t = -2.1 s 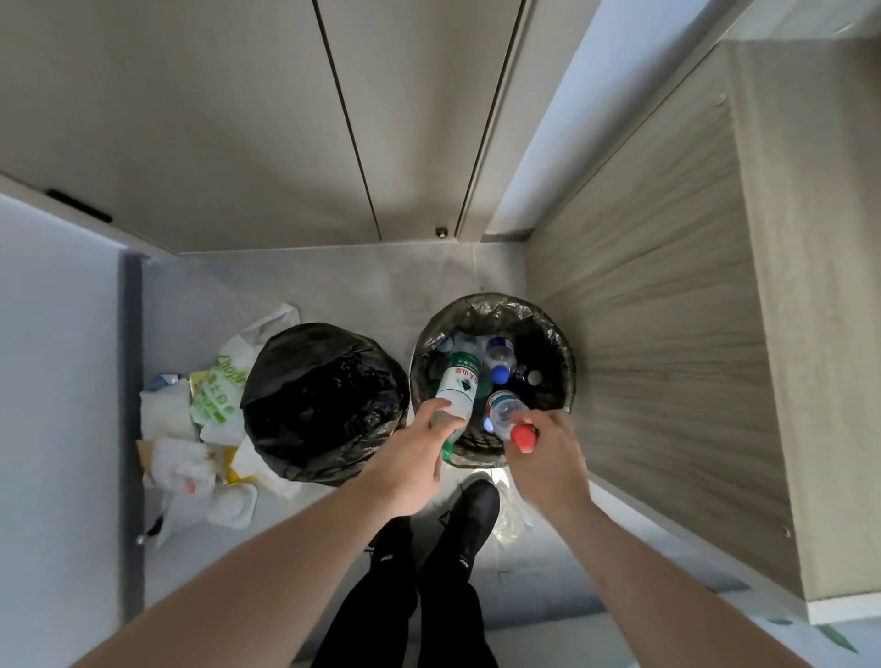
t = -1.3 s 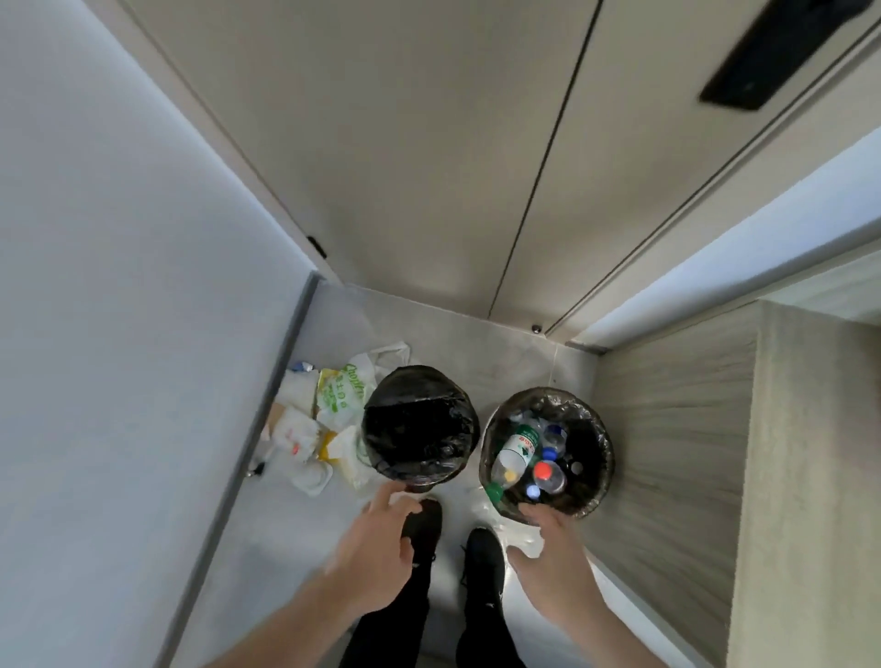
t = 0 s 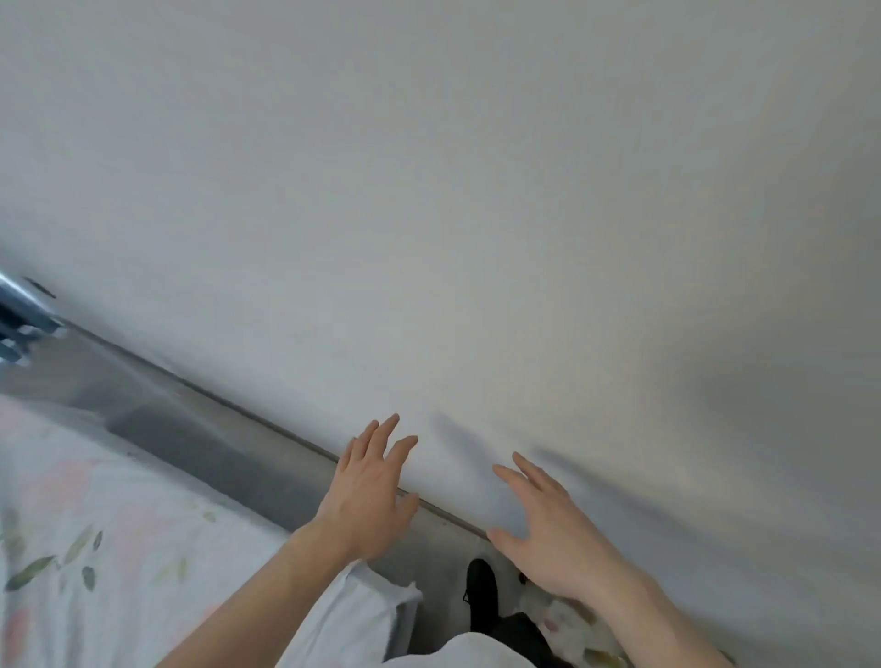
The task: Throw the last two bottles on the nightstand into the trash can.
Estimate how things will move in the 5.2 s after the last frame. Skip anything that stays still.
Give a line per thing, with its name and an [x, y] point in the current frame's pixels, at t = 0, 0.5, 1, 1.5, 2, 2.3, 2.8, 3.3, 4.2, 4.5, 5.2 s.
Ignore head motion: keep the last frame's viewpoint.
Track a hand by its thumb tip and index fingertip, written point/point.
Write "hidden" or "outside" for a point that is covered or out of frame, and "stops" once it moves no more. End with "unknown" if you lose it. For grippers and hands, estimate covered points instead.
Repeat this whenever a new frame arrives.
left hand: [416, 487]/[413, 428] [265, 453]/[223, 414] [48, 444]/outside outside outside outside outside outside outside outside outside
right hand: [493, 522]/[496, 458] [334, 431]/[312, 388] [98, 399]/[80, 369] outside outside outside outside outside outside outside outside

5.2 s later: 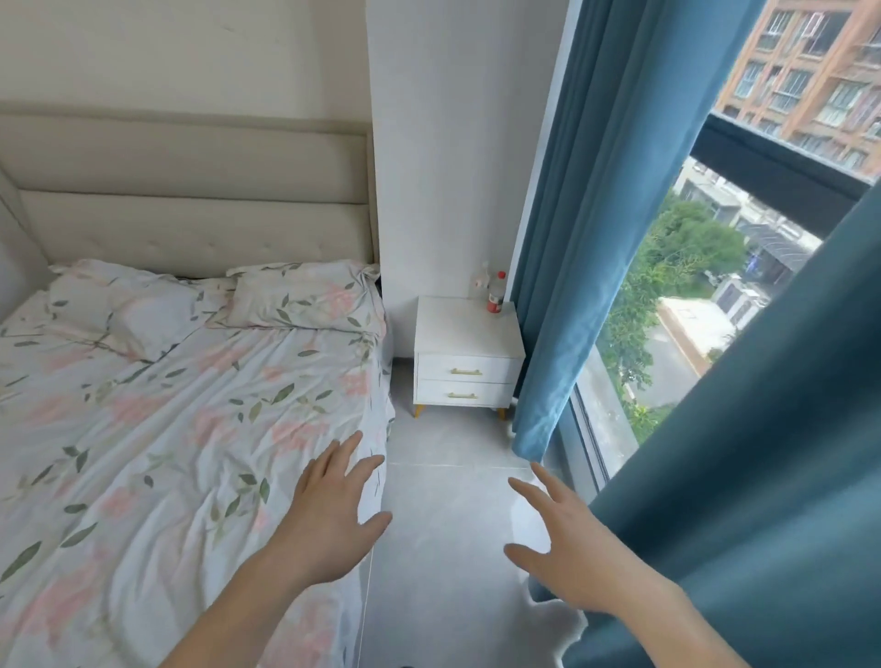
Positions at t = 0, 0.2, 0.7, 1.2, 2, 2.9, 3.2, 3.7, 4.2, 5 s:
white-capped clear bottle: [480, 282] [480, 282] [480, 282] [480, 282] [480, 282] [482, 281] [459, 266] [403, 277] [402, 380] outside
red-capped water bottle: [496, 292] [496, 292] [496, 292] [496, 292] [496, 292] [498, 293] [486, 279] [431, 261] [394, 337] [318, 664]
left hand: [388, 502]/[381, 446] [412, 420]/[408, 377] [445, 301]/[444, 276] [447, 254]/[442, 239] [472, 240]/[474, 236] [481, 263]/[484, 267] [462, 244]/[458, 246] [414, 251]/[409, 247] [409, 340]/[400, 333] outside
right hand: [505, 542]/[510, 473] [502, 466]/[508, 414] [501, 332]/[505, 306] [498, 271]/[497, 257] [501, 249]/[505, 248] [505, 275]/[496, 274] [495, 256]/[488, 253] [435, 241]/[429, 237] [401, 305]/[392, 301] [315, 632]/[298, 667]

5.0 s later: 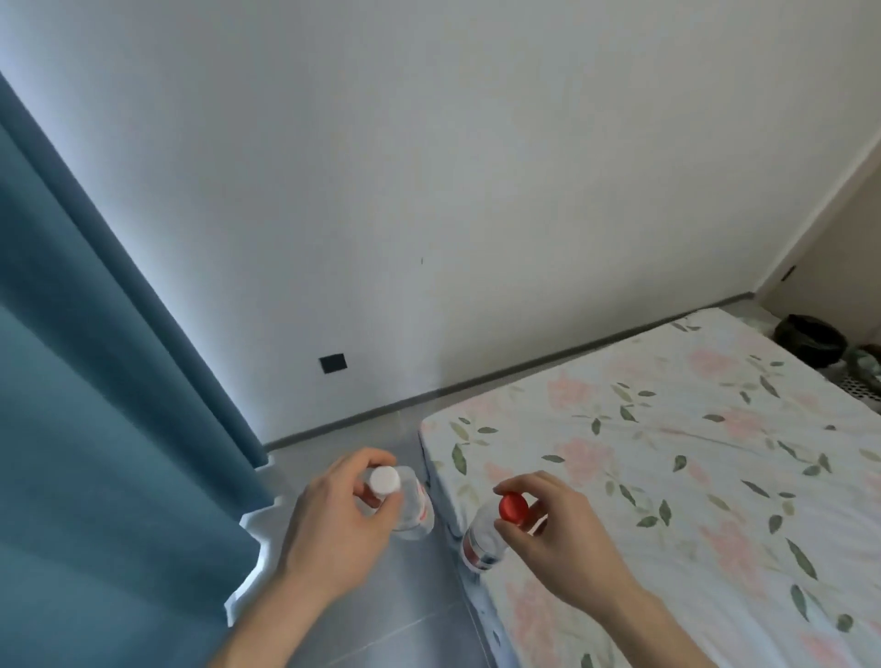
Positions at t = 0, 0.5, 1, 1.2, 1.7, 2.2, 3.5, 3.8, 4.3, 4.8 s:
white-capped clear bottle: [405, 504] [320, 376] [345, 290] [361, 262] [397, 222] [476, 203] [748, 196] [759, 199] [789, 214] [848, 208]
red-capped water bottle: [490, 533] [390, 380] [398, 309] [406, 280] [420, 231] [490, 221] [729, 201] [770, 205] [810, 215] [859, 201]
left hand: [399, 494]/[396, 471] [311, 359]/[307, 341] [339, 272]/[341, 259] [353, 246]/[359, 232] [394, 208]/[402, 197] [473, 187]/[481, 176] [748, 179]/[759, 174] [765, 180]/[776, 174] [801, 196]/[812, 191] [859, 188]/[870, 187]
right hand: [500, 526]/[495, 498] [398, 366]/[391, 349] [402, 292]/[400, 279] [408, 264]/[408, 253] [425, 219]/[427, 209] [497, 209]/[501, 199] [741, 194]/[750, 187] [779, 197]/[787, 190] [821, 210]/[829, 205] [868, 198]/[878, 193]

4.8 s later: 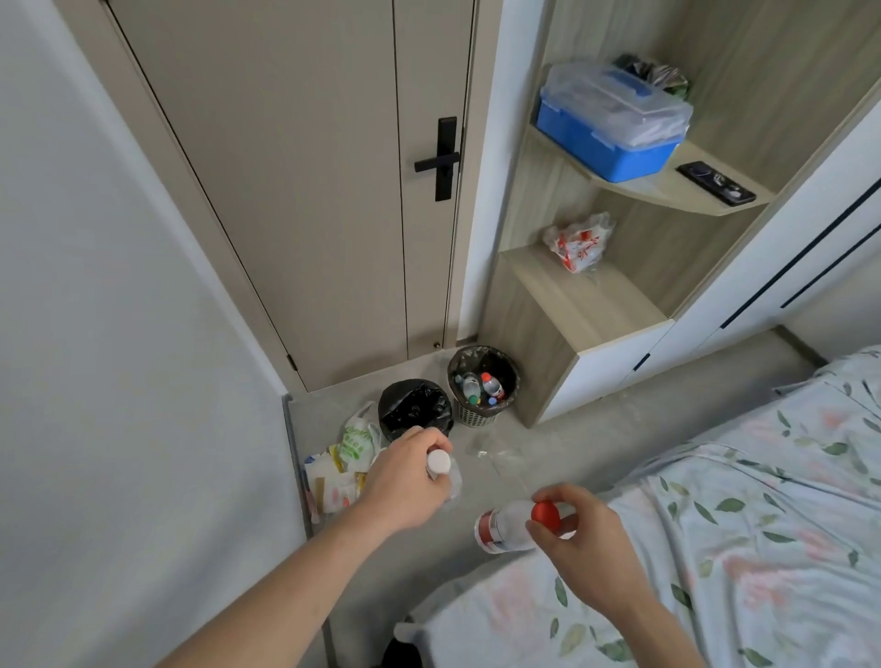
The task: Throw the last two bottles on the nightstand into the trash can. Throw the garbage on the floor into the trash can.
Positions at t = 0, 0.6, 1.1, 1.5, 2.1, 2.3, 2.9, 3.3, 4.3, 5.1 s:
white-capped clear bottle: [443, 475] [415, 394] [428, 345] [467, 328] [476, 355] [473, 369] stops
red-capped water bottle: [512, 528] [484, 436] [495, 369] [509, 344] [500, 363] [497, 374] [498, 371] stops
left hand: [443, 472]/[450, 453] [409, 375]/[416, 363] [423, 320]/[429, 314] [463, 308]/[465, 305] [477, 353]/[479, 347] [475, 373]/[478, 364] [469, 400]/[466, 383] [459, 448]/[443, 430] [449, 444]/[434, 432] [369, 485]/[355, 484]
right hand: [533, 528]/[534, 509] [480, 404]/[481, 392] [493, 329]/[493, 321] [521, 315]/[518, 308] [508, 349]/[503, 347] [499, 371]/[496, 366] [500, 390]/[503, 376] [525, 414]/[522, 396] [498, 420]/[489, 395] [417, 463]/[408, 449]

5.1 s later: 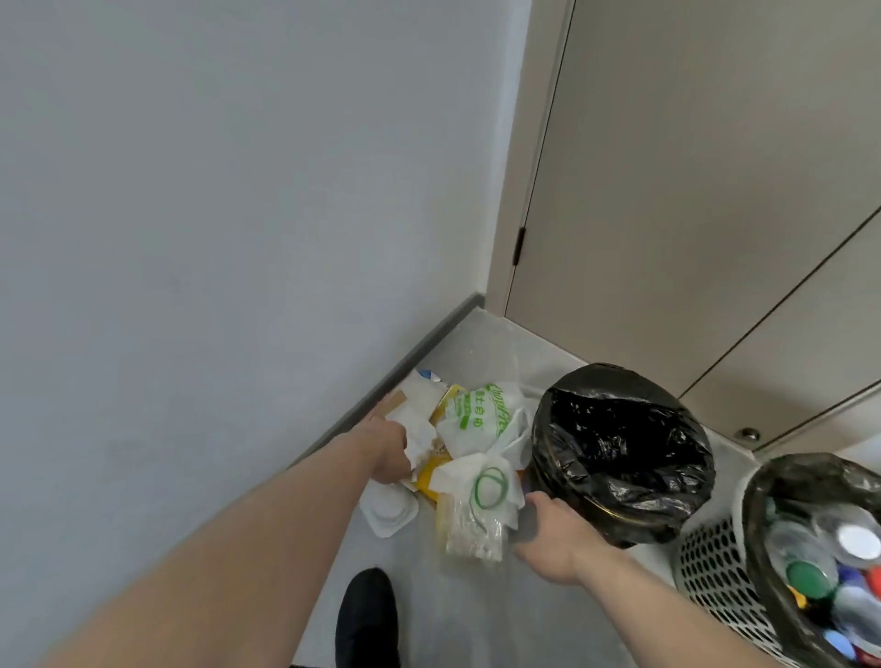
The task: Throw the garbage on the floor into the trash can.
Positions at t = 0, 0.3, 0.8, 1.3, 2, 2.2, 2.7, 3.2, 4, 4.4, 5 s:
white printed paper packet: [410, 428] [410, 428] [410, 428] [410, 428] [407, 405] [415, 396] [615, 424] [766, 432] [796, 426] [796, 426] hidden
bunch of tissue, green loop and plastic packaging: [476, 499] [476, 499] [465, 492] [480, 562] [488, 522] [513, 503] [719, 520] [818, 457] [656, 405] [602, 464] [599, 461]
left hand: [406, 462]/[400, 439] [409, 470]/[407, 452] [395, 498]/[403, 472] [398, 494]/[413, 481] [405, 441]/[396, 430] [412, 436]/[397, 419] [564, 472]/[538, 394] [659, 455]/[620, 402] [559, 468]/[554, 450] [536, 466]/[533, 441] [486, 464]/[485, 432]
right hand: [510, 540]/[526, 500] [469, 506]/[509, 470] [466, 498]/[498, 496] [490, 548]/[500, 548] [506, 520]/[514, 510] [539, 505]/[536, 502] [760, 542]/[762, 537] [855, 460]/[858, 452] [697, 441]/[685, 422] [661, 455]/[649, 449] [636, 437]/[634, 413]

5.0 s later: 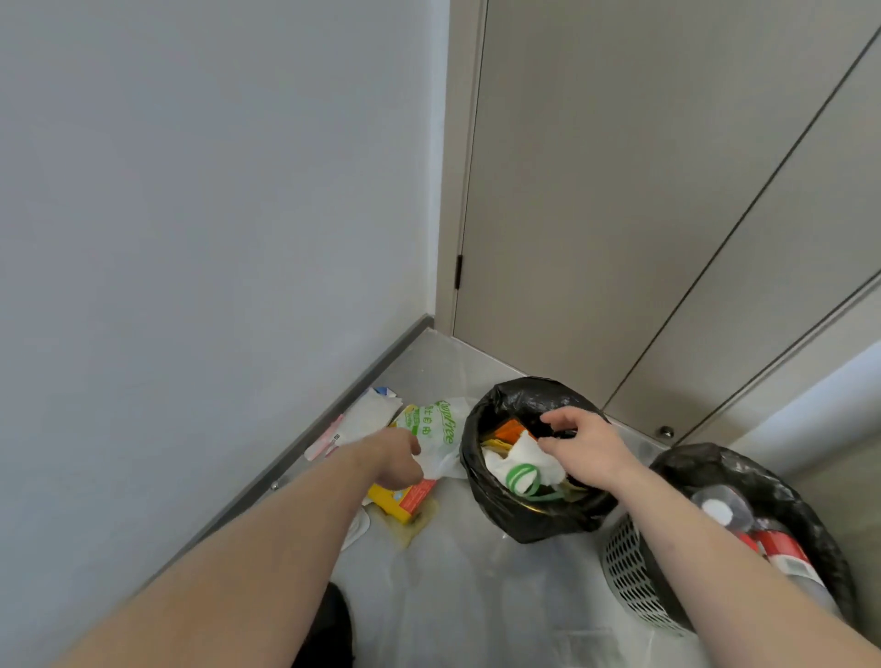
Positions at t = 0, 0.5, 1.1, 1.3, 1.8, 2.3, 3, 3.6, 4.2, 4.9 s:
clear plastic wrapper: [586, 647] [586, 647] [586, 647] [586, 647] [586, 647] outside outside [497, 661] [489, 507] [538, 418]
left hand: [414, 472]/[417, 443] [488, 517]/[502, 482] [512, 534]/[528, 503] [512, 523]/[527, 493] [495, 524]/[505, 492] [480, 515]/[490, 490] [488, 521]/[500, 495] [483, 495]/[490, 472] [409, 478]/[408, 459] [419, 487]/[418, 483]
right hand: [539, 439]/[539, 419] [623, 614]/[607, 591] outside outside outside outside outside [513, 647]/[504, 644] [507, 529]/[519, 521] [535, 488]/[525, 463]

